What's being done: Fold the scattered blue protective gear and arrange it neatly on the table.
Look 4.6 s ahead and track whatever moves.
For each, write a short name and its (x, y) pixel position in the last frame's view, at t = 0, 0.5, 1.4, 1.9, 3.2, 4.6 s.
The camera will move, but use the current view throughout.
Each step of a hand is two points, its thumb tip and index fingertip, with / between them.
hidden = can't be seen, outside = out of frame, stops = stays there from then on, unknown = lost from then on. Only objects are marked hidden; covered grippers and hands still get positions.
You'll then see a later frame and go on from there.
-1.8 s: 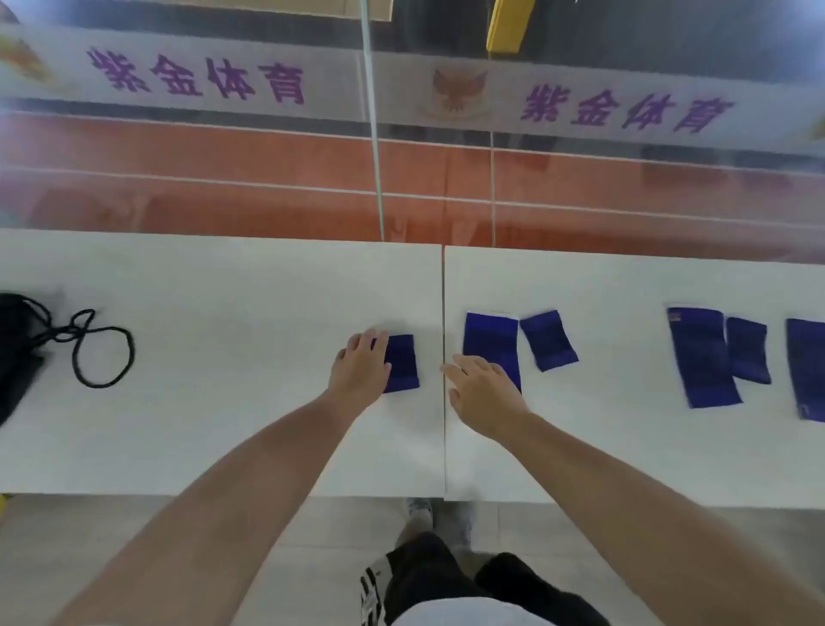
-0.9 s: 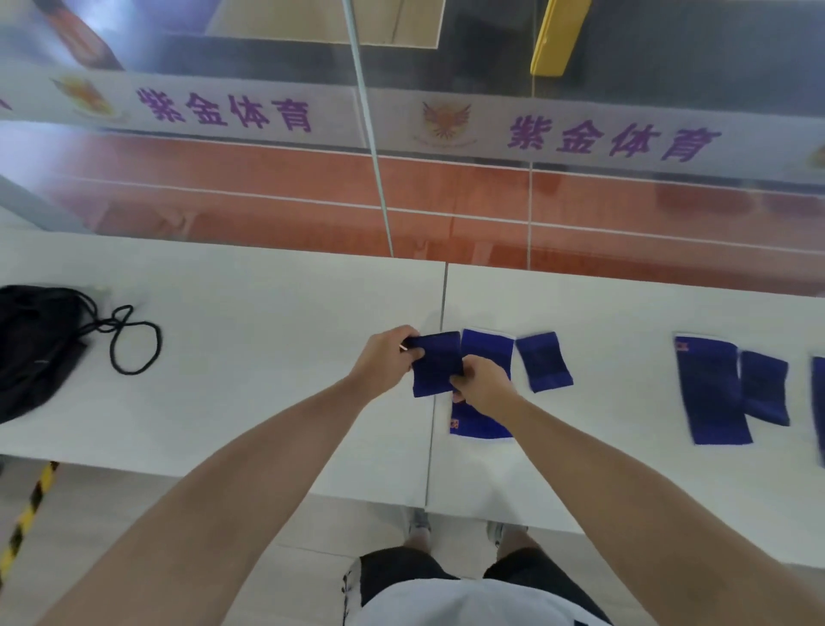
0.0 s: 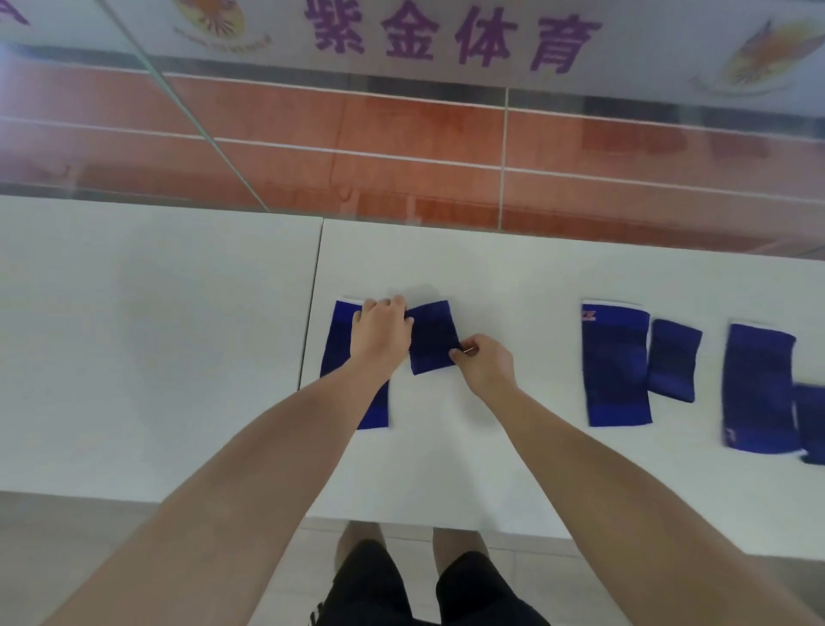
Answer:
long blue sleeve with white trim: (352, 364) (360, 385) (353, 388) (402, 397) (657, 376) (622, 392)
long blue sleeve with white trim: (616, 364) (616, 364) (616, 364) (616, 364) hidden (606, 385)
left hand: (408, 313)/(401, 309) (340, 349)/(356, 324) (371, 446)/(376, 438) (433, 404)/(436, 399) (613, 303)/(618, 307) (580, 340)/(604, 338)
right hand: (455, 351)/(460, 351) (452, 376)/(453, 394) (421, 444)/(409, 406) (451, 424)/(454, 405) (672, 432)/(670, 432) (614, 413)/(615, 400)

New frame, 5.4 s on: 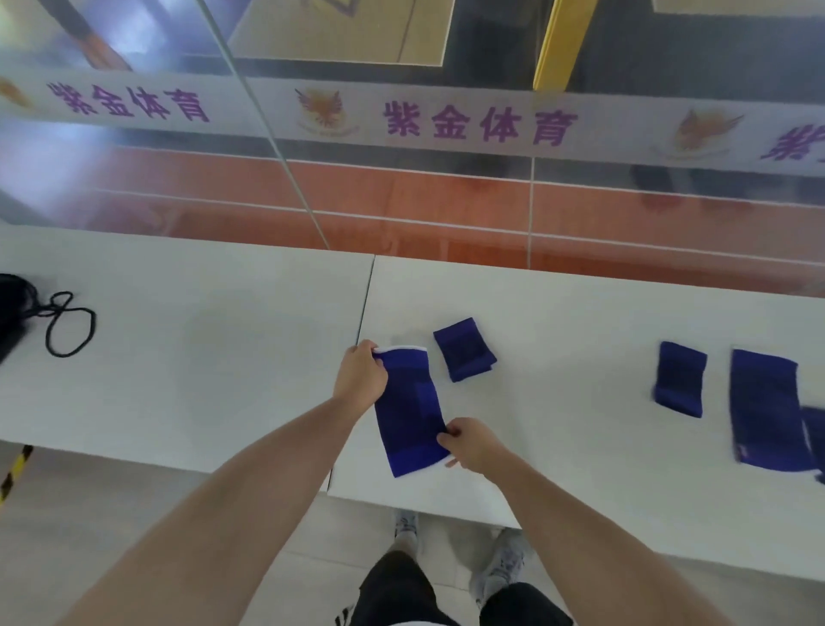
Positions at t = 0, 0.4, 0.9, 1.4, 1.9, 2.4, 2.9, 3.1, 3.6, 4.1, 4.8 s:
small blue wristband: (464, 348) (464, 348) (462, 347) (446, 379) (433, 390) (427, 392) (440, 378) (439, 349) (312, 360) (302, 363) (298, 351)
small blue wristband: (469, 354) (469, 354) (462, 349) (445, 381) (432, 392) (427, 394) (440, 378) (437, 349) (304, 359) (291, 362) (291, 361)
long blue sleeve with white trim: (410, 410) (393, 371) (389, 365) stops
long blue sleeve with white trim: (410, 410) (392, 370) (390, 367) (390, 367) hidden hidden hidden hidden hidden hidden hidden
left hand: (372, 359)/(375, 350) (370, 322)/(373, 312) (397, 385)/(398, 351) (392, 384)/(397, 355) (399, 386)/(402, 379) (392, 389)/(395, 381) (420, 373)/(416, 342) (423, 350)/(425, 327) (282, 367)/(293, 351) (281, 385)/(277, 354) (347, 365)/(335, 383)
right hand: (442, 436)/(445, 447) (419, 404)/(417, 414) (447, 374)/(457, 354) (449, 380)/(476, 359) (455, 383)/(456, 387) (448, 383)/(461, 361) (460, 369)/(456, 365) (457, 342)/(455, 335) (321, 343)/(323, 333) (311, 350)/(313, 347) (409, 372)/(411, 387)

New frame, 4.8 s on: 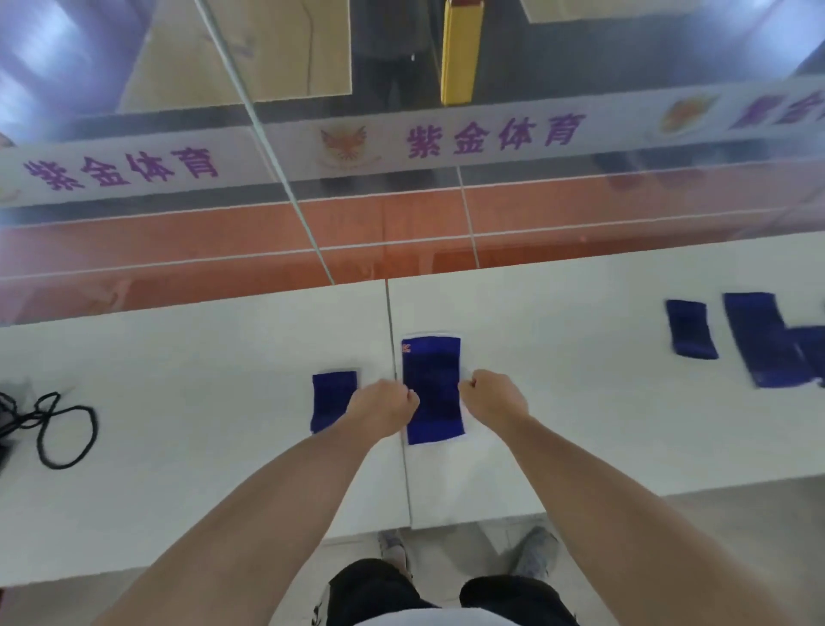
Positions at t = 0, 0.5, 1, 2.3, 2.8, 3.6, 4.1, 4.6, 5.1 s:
long blue sleeve with white trim: (766, 339) (766, 339) (766, 339) (766, 339) (766, 339) (766, 339) (764, 346) (774, 328) (692, 379)
long blue sleeve with white trim: hidden outside outside outside outside (767, 337) (763, 345) (773, 328) (695, 379)
left hand: (406, 392)/(397, 413) (645, 394)/(632, 401) (738, 351)/(726, 356) outside (809, 253)/(801, 261) (738, 290)/(731, 286) (737, 305)/(739, 300) (731, 293)/(734, 281) (650, 346)/(653, 336)
right hand: (470, 382)/(474, 396) (765, 410)/(769, 423) outside outside outside (817, 373)/(823, 380) (801, 377)/(809, 374) outside (735, 387)/(729, 381)

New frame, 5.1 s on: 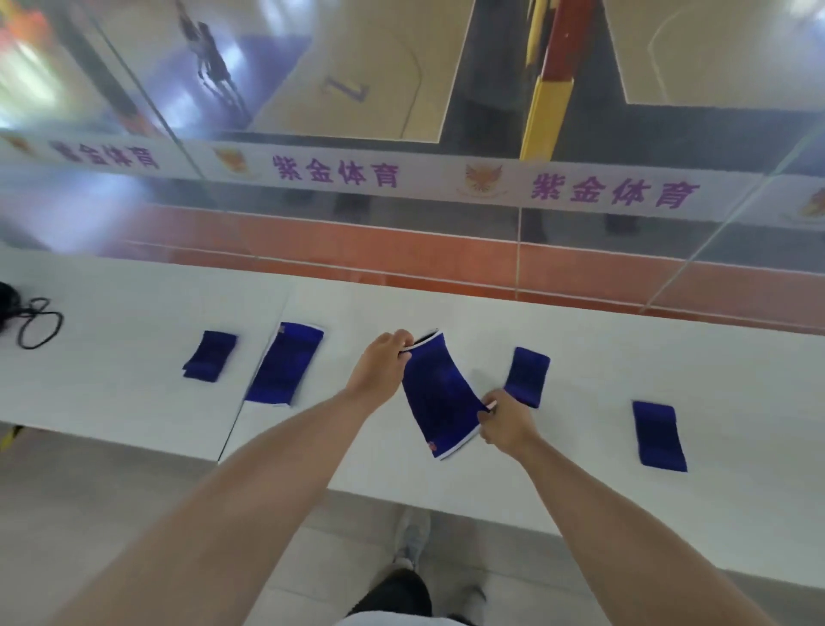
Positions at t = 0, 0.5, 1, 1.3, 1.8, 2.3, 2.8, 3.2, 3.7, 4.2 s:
long blue sleeve with white trim: (442, 395) (354, 385) (348, 361) (351, 341) (353, 325) (333, 344) (351, 371) (357, 374) stops
long blue sleeve with white trim: (442, 395) (359, 387) (352, 364) (355, 345) (357, 328) (338, 346) (354, 373) (360, 376) stops
left hand: (402, 353)/(409, 347) (314, 361)/(316, 350) (355, 389)/(356, 377) (365, 378)/(358, 369) (332, 322)/(338, 318) (310, 302)/(321, 293) (327, 371)/(335, 361) (340, 379)/(336, 364) (332, 378)/(334, 379) (336, 381)/(335, 380)
right hand: (484, 415)/(483, 409) (402, 385)/(395, 383) (386, 365)/(379, 368) (385, 344)/(381, 347) (378, 329)/(379, 327) (363, 319)/(363, 322) (382, 348)/(393, 337) (376, 388)/(377, 399) (380, 389)/(382, 395) (382, 383)/(385, 388)

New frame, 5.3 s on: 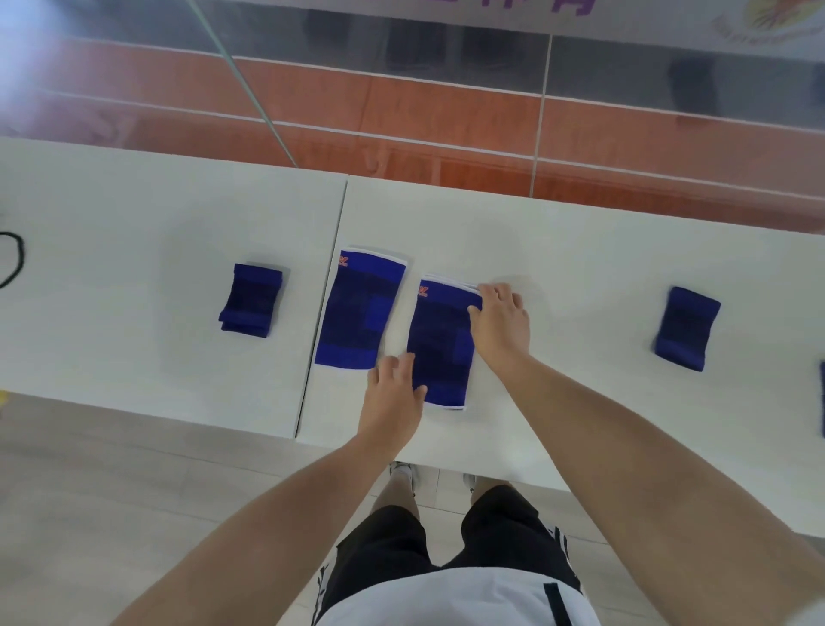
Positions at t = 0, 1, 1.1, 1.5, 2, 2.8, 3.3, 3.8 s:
small blue wristband: (687, 328) (687, 328) (687, 328) (687, 328) (687, 328) (687, 328) (687, 328) (671, 354)
small blue wristband: outside outside outside outside outside (797, 381) (679, 348) (663, 353)
left hand: (422, 382)/(409, 353) (445, 414)/(436, 357) (448, 413)/(438, 349) (447, 410)/(445, 345) (590, 350)/(584, 352) (692, 363)/(682, 331) (626, 346)/(624, 351) (644, 353)/(651, 358)
right hand: (476, 308)/(483, 293) (473, 310)/(480, 282) (465, 327)/(463, 300) (485, 376)/(470, 345) (685, 367)/(685, 379) (823, 380)/outside (708, 349)/(697, 352) (690, 360)/(696, 366)

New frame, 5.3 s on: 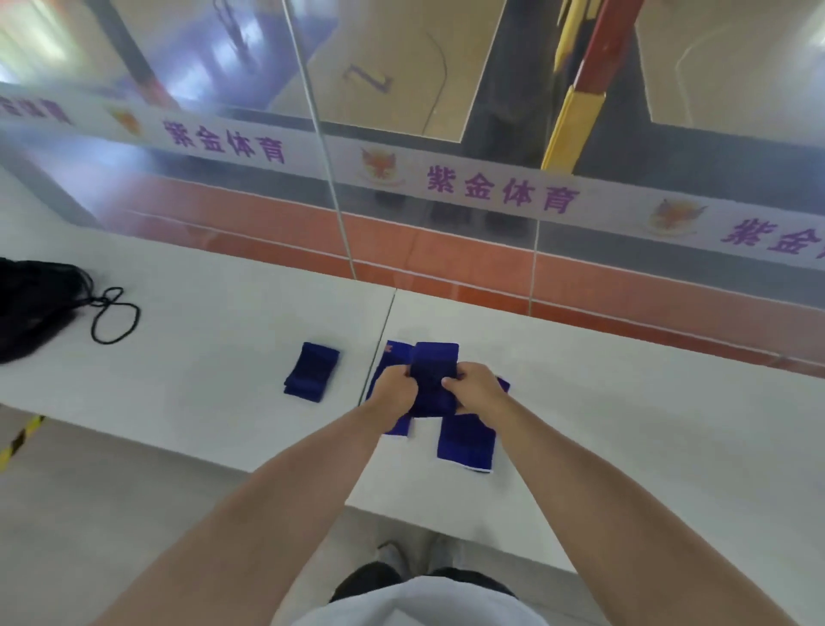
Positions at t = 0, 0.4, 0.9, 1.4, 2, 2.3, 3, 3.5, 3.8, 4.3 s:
small blue wristband: (312, 370) (312, 369) (324, 382) (314, 382) stops
small blue wristband: (434, 379) (356, 378) (346, 378) (344, 369) stops
small blue wristband: (434, 378) (356, 377) (346, 377) (344, 369) stops
left hand: (408, 382)/(420, 381) (307, 396)/(317, 386) (291, 408)/(304, 385) (283, 401)/(295, 390) (295, 360)/(302, 340) (299, 358)/(313, 349) (287, 360)/(311, 341) (277, 381)/(284, 373) (277, 379)/(282, 371) (287, 360)/(291, 356)
right hand: (445, 384)/(442, 384) (370, 378)/(370, 379) (357, 376)/(374, 372) (311, 398)/(314, 385) (309, 380)/(314, 380) (325, 364)/(324, 364) (320, 364)/(318, 360) (300, 405)/(308, 382) (303, 379)/(306, 371) (312, 367)/(319, 366)

